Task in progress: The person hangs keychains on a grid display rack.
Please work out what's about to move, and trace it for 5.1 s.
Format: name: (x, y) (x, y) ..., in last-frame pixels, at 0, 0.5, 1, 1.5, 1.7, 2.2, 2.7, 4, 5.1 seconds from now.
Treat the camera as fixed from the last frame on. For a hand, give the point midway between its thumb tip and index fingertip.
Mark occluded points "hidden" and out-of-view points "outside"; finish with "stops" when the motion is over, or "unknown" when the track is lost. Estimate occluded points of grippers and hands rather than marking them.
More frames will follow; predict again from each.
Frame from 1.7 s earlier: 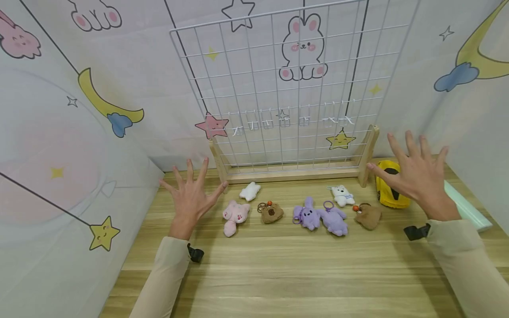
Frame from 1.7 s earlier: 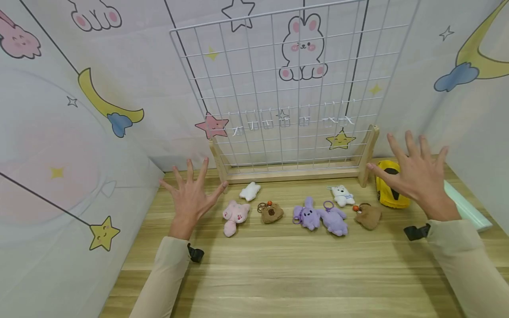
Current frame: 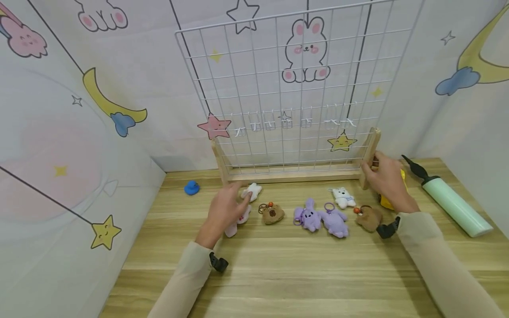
pink plush keychain: (238, 221) (238, 221) (239, 214) (233, 213) (237, 200) (236, 169) (236, 155) (241, 148) (241, 148)
left hand: (247, 188) (252, 192) (241, 198) (239, 207) (242, 196) (238, 161) (231, 145) (246, 186) (245, 188)

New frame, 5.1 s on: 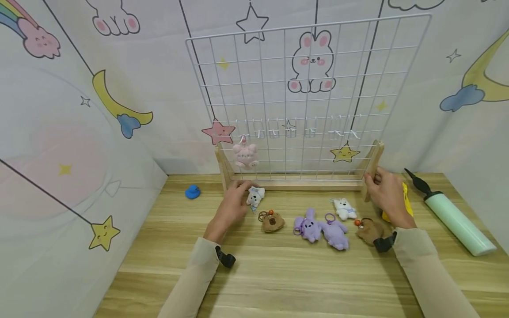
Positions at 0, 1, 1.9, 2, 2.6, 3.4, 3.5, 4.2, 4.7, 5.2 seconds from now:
white bear keychain: (255, 197) (255, 196) (249, 197) (257, 191) (261, 183) (263, 175) (266, 170) (266, 158) (262, 156) (261, 154)
left hand: (246, 194) (243, 207) (246, 184) (248, 182) (254, 173) (254, 160) (255, 158) (254, 144) (252, 144) (248, 161)

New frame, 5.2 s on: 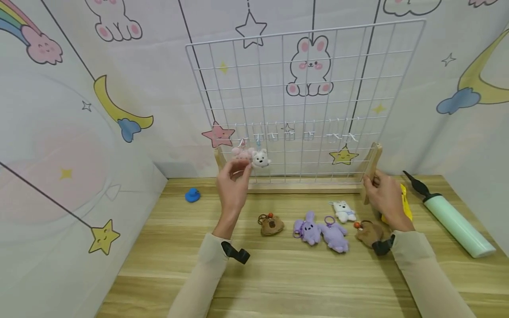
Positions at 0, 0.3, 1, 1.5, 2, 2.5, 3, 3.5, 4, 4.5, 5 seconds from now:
brown capybara keychain: (271, 225) (271, 225) (274, 225) (274, 225) (274, 225) (267, 201) (276, 177) (277, 157) (277, 158) (274, 155) (274, 155)
left hand: (247, 164) (260, 194) (262, 218) (260, 220) (259, 213) (262, 194) (266, 168) (266, 147) (265, 145) (262, 152) (298, 198)

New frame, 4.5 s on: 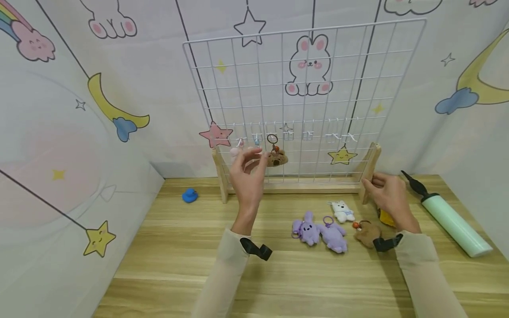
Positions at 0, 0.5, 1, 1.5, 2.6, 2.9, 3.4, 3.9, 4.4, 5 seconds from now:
purple plush keychain: (309, 231) (309, 231) (309, 231) (309, 231) (298, 198) (301, 181) (296, 159) (298, 159) (296, 159) (292, 154)
left hand: (260, 152) (297, 198) (295, 224) (295, 228) (288, 187) (289, 172) (290, 153) (286, 143) (285, 140) (284, 155)

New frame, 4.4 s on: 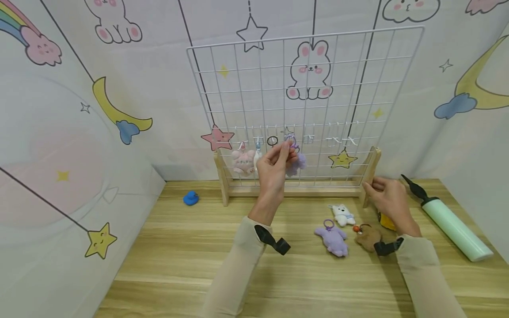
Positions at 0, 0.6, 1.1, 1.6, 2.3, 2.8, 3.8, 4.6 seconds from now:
purple plush keychain: (297, 162) (291, 152) stops
purple plush keychain: (334, 240) (334, 240) (334, 240) (334, 240) (335, 241) (333, 242) (334, 241) (339, 213)
left hand: (286, 143) (285, 158) (315, 206) (323, 222) (325, 223) (323, 222) (323, 224) (325, 201)

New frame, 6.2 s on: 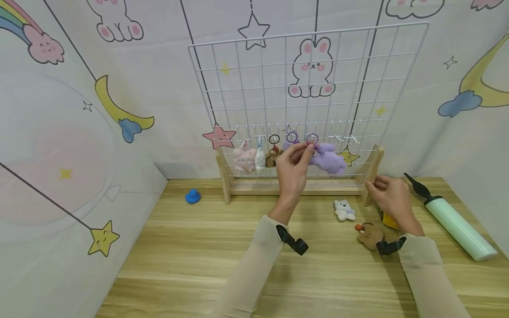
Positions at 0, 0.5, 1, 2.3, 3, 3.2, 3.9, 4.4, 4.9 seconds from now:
purple plush keychain: (328, 160) (321, 159) (309, 159) stops
white bear keychain: (344, 210) (344, 210) (344, 210) (345, 210) (342, 216) (342, 216) (339, 214) (332, 197) (329, 190)
left hand: (307, 145) (307, 146) (293, 151) (332, 202) (326, 211) (324, 211) (326, 201) (327, 189) (327, 182)

